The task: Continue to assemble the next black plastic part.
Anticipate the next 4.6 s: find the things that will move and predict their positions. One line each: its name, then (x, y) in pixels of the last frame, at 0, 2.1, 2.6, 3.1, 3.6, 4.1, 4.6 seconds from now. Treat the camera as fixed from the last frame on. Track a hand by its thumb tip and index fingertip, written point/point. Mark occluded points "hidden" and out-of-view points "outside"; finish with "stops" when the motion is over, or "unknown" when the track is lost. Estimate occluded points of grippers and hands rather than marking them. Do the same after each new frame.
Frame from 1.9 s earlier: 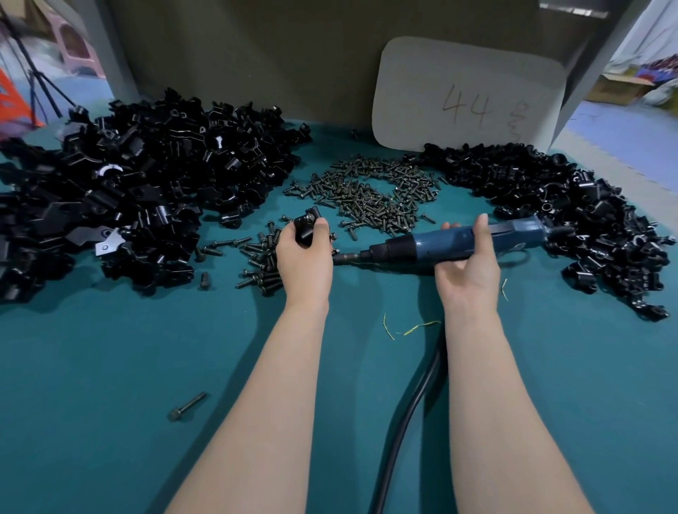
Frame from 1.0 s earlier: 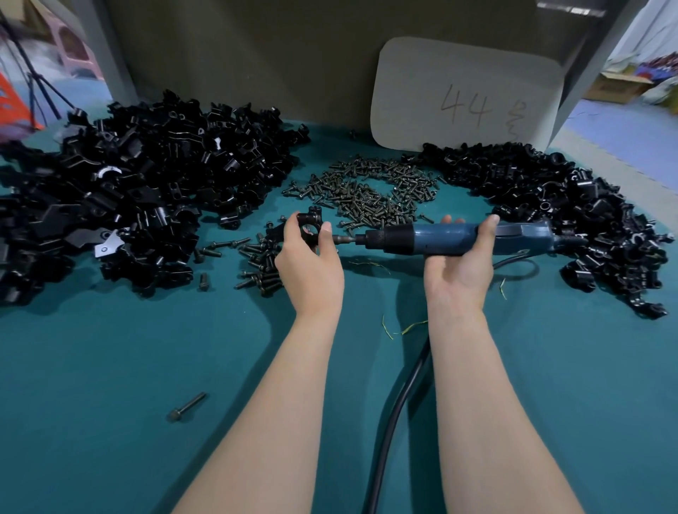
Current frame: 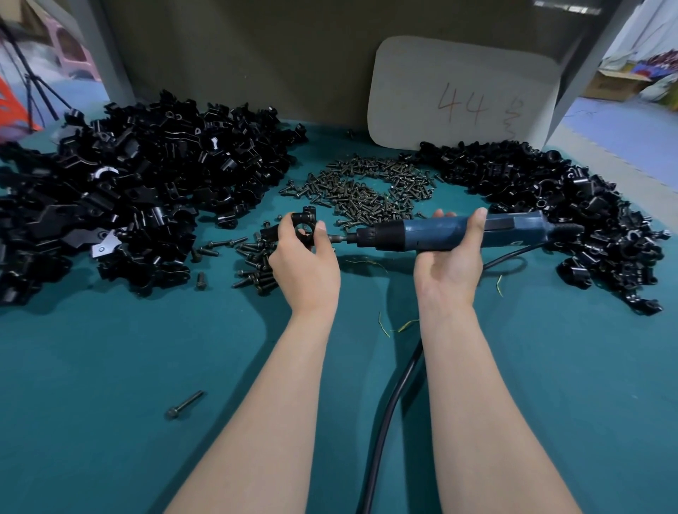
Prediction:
blue electric screwdriver: (443, 233) (503, 226) (468, 228) (456, 232) (455, 233) (454, 233) (453, 217)
assembled black plastic clamp: (301, 227) (313, 261) (313, 226) (312, 221) (299, 220) (304, 223) (300, 230)
left hand: (315, 218)/(298, 217) (315, 240)/(304, 266) (312, 218)/(317, 219) (314, 213)/(322, 219) (319, 213)/(312, 208) (318, 215)/(322, 214) (309, 219)/(311, 234)
right hand: (474, 208)/(459, 210) (558, 198)/(520, 175) (515, 201)/(486, 201) (506, 205)/(479, 207) (501, 204)/(478, 205) (505, 204)/(480, 207) (489, 191)/(474, 192)

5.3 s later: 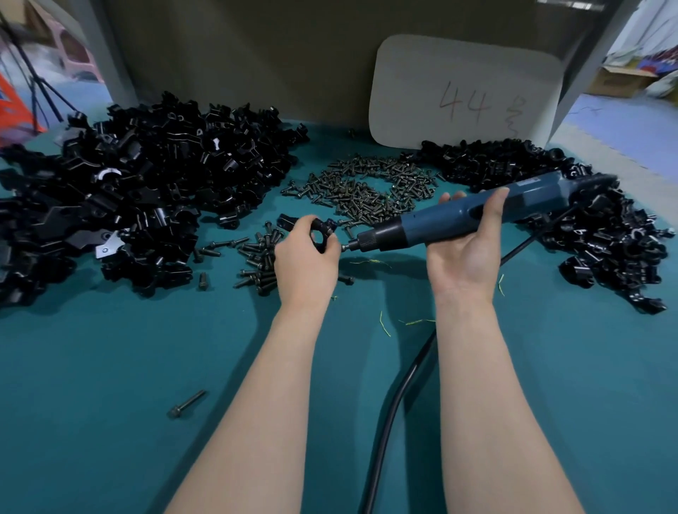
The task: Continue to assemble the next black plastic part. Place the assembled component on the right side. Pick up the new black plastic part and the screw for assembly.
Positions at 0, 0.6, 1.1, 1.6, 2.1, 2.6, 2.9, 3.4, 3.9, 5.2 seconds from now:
blue electric screwdriver: (453, 219) (429, 249) (408, 259) (415, 244) stops
assembled black plastic clamp: (316, 232) (324, 224) (351, 234) (523, 233) (644, 332) (630, 333) stops
black plastic clamp bracket: hidden hidden hidden hidden hidden hidden hidden (251, 199) (418, 204) (325, 207)
left hand: (330, 228)/(321, 217) (309, 206)/(328, 217) (358, 246)/(352, 220) (506, 243)/(508, 214) (610, 327)/(627, 316) (328, 171)/(333, 162) (169, 184)/(168, 173) (168, 186)/(167, 175) (417, 175)/(413, 212) (334, 188)/(281, 162)
right hand: (493, 190)/(470, 190) (422, 223)/(486, 205) (406, 229)/(433, 218) (537, 233)/(522, 233) (663, 343)/(655, 325) (379, 208)/(372, 202) (232, 231)/(222, 199) (236, 192)/(244, 188) (427, 209)/(414, 186) (353, 206)/(358, 192)

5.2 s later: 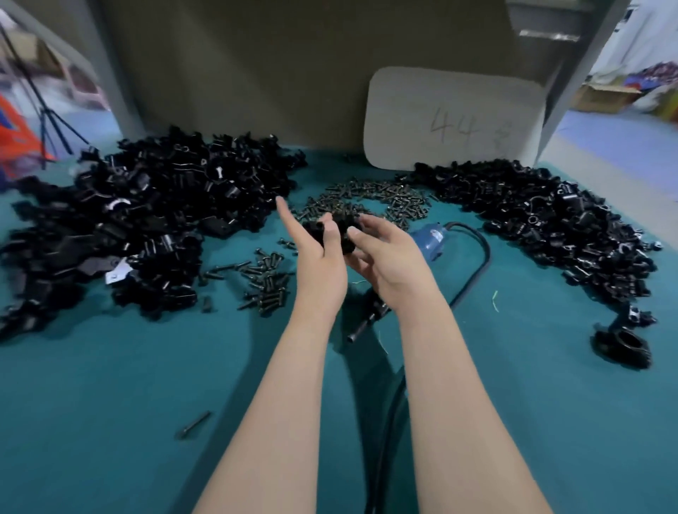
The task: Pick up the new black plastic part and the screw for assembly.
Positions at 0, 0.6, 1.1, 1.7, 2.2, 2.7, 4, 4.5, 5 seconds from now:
black plastic clamp bracket: (322, 231) (324, 244) (326, 237) (327, 236) (329, 238) (328, 239) (302, 238) (320, 248) (330, 252)
small black plastic clamp half: (351, 228) (381, 217) (345, 232) (351, 237) (341, 230) (339, 230) (313, 245) (330, 240) (339, 249)
dark metal screw: hidden hidden hidden hidden hidden hidden hidden (355, 227) (341, 237)
left hand: (329, 214)/(280, 190) (323, 248)/(333, 232) (346, 239)/(340, 218) (334, 230)/(336, 213) (344, 232)/(341, 221) (340, 233)/(337, 222) (308, 232)/(308, 232) (335, 237)/(335, 245) (349, 240)/(340, 254)
right hand: (348, 230)/(353, 216) (372, 222)/(369, 219) (334, 238)/(335, 227) (342, 243)/(337, 239) (344, 244)/(343, 220) (340, 243)/(335, 220) (348, 258)/(346, 248) (362, 221)/(355, 214) (350, 229)/(347, 226)

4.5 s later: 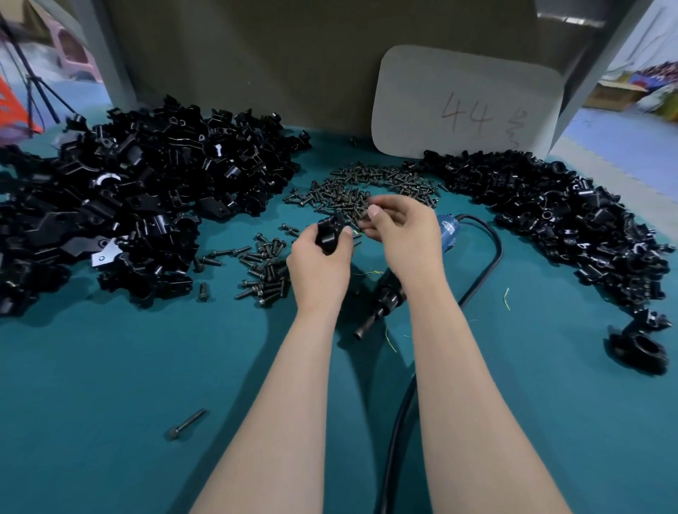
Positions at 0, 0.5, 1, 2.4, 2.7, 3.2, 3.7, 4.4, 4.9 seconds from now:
blue electric screwdriver: (424, 256) (424, 256) (424, 256) (424, 256) (424, 256) (424, 256) (418, 262) (466, 248) (474, 258)
black plastic clamp bracket: (327, 236) (338, 241) (336, 241) (321, 225) (326, 228) (328, 229) (319, 230) (314, 236) (332, 243)
small black plastic clamp half: (338, 228) (348, 238) (346, 239) (333, 233) (338, 233) (343, 234) (333, 239) (323, 234) (344, 243)
dark metal screw: (366, 215) (351, 225) (345, 226) hidden hidden hidden hidden (324, 225) (348, 234)
left hand: (344, 225)/(343, 234) (359, 229)/(348, 243) (356, 224)/(342, 243) (329, 219)/(330, 221) (336, 218)/(335, 217) (344, 221)/(346, 220) (328, 221)/(329, 227) (331, 222)/(324, 236) (348, 239)/(330, 248)
right hand: (374, 209)/(367, 201) (361, 217)/(358, 214) (354, 220)/(349, 215) (363, 225)/(361, 226) (356, 235)/(350, 235) (354, 225)/(355, 230) (404, 225)/(443, 228) (466, 220)/(464, 224) (513, 230)/(491, 234)

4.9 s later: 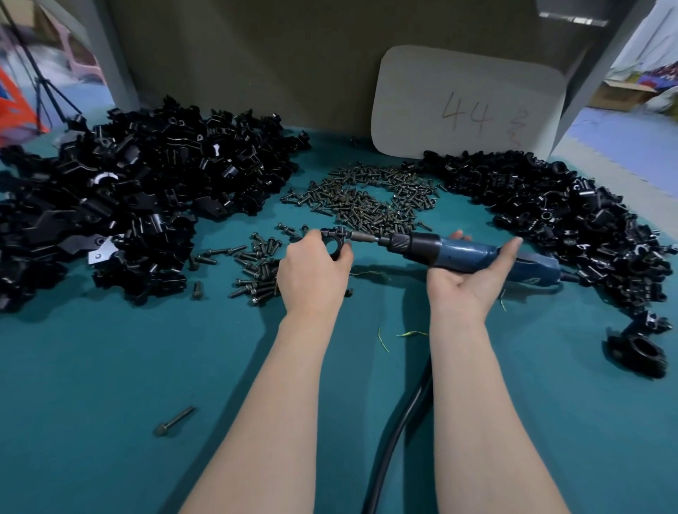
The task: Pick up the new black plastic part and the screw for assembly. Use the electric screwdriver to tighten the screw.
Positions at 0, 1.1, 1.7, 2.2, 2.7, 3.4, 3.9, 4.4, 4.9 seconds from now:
blue electric screwdriver: (466, 256) (468, 243) (465, 244) (463, 244) (461, 241) (472, 225) (472, 227) (476, 237) (473, 234)
black plastic clamp bracket: (327, 242) (330, 243) (328, 243) (329, 243) (327, 246) (324, 260) (327, 268) (326, 229) (307, 230)
small black plastic clamp half: (339, 242) (339, 245) (338, 245) (339, 246) (335, 249) hidden hidden (333, 239) (314, 225)
left hand: (343, 238)/(325, 247) (340, 242)/(323, 255) (338, 243)/(322, 255) (340, 241)/(323, 252) (338, 246)/(322, 258) (338, 259)/(319, 271) (341, 264)/(323, 284) (333, 221)/(331, 230) (326, 220)/(326, 225)
right hand: (508, 229)/(486, 234) (499, 217)/(480, 222) (495, 218)/(475, 222) (492, 217)/(473, 225) (490, 214)/(471, 217) (505, 201)/(478, 193) (509, 206)/(479, 196) (526, 216)/(494, 216) (520, 208)/(491, 212)

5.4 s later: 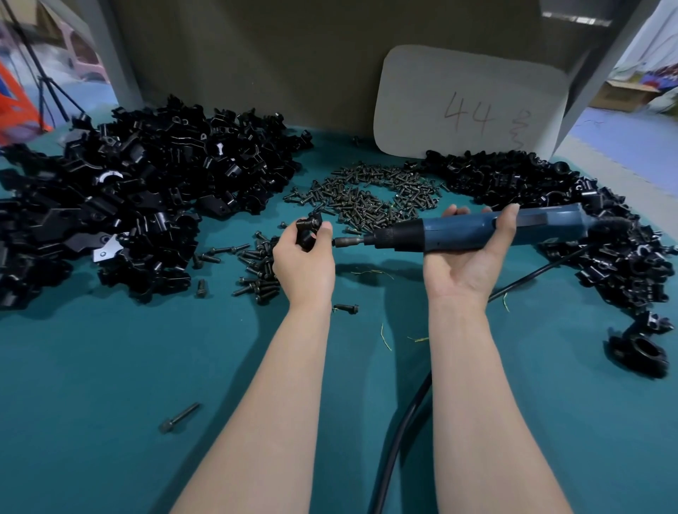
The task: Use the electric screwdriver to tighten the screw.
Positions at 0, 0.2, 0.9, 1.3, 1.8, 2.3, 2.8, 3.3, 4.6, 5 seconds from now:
blue electric screwdriver: (468, 231) (470, 231) (466, 233) (466, 237) (466, 233) (463, 232) (463, 230) (463, 226) (442, 265) (441, 268)
black plastic clamp bracket: (305, 232) (306, 232) (308, 234) (313, 236) (313, 236) (314, 237) (314, 237) (312, 237) (349, 228) (410, 231)
small black plastic clamp half: (315, 225) (315, 224) (316, 225) (323, 229) (322, 228) (324, 229) (324, 230) (322, 233) (356, 224) (422, 231)
left hand: (324, 219)/(326, 223) (323, 218)/(325, 223) (321, 219)/(320, 225) (326, 225)/(328, 234) (322, 220)/(323, 233) (325, 219)/(324, 233) (324, 219)/(312, 230) (325, 226)/(320, 236) (364, 226)/(356, 206) (418, 234)/(417, 206)
right hand: (506, 203)/(482, 209) (507, 203)/(484, 211) (499, 203)/(478, 211) (497, 206)/(478, 214) (489, 203)/(475, 209) (484, 202)/(470, 207) (480, 201)/(470, 202) (478, 201)/(466, 202) (433, 245)/(474, 209) (446, 227)/(456, 229)

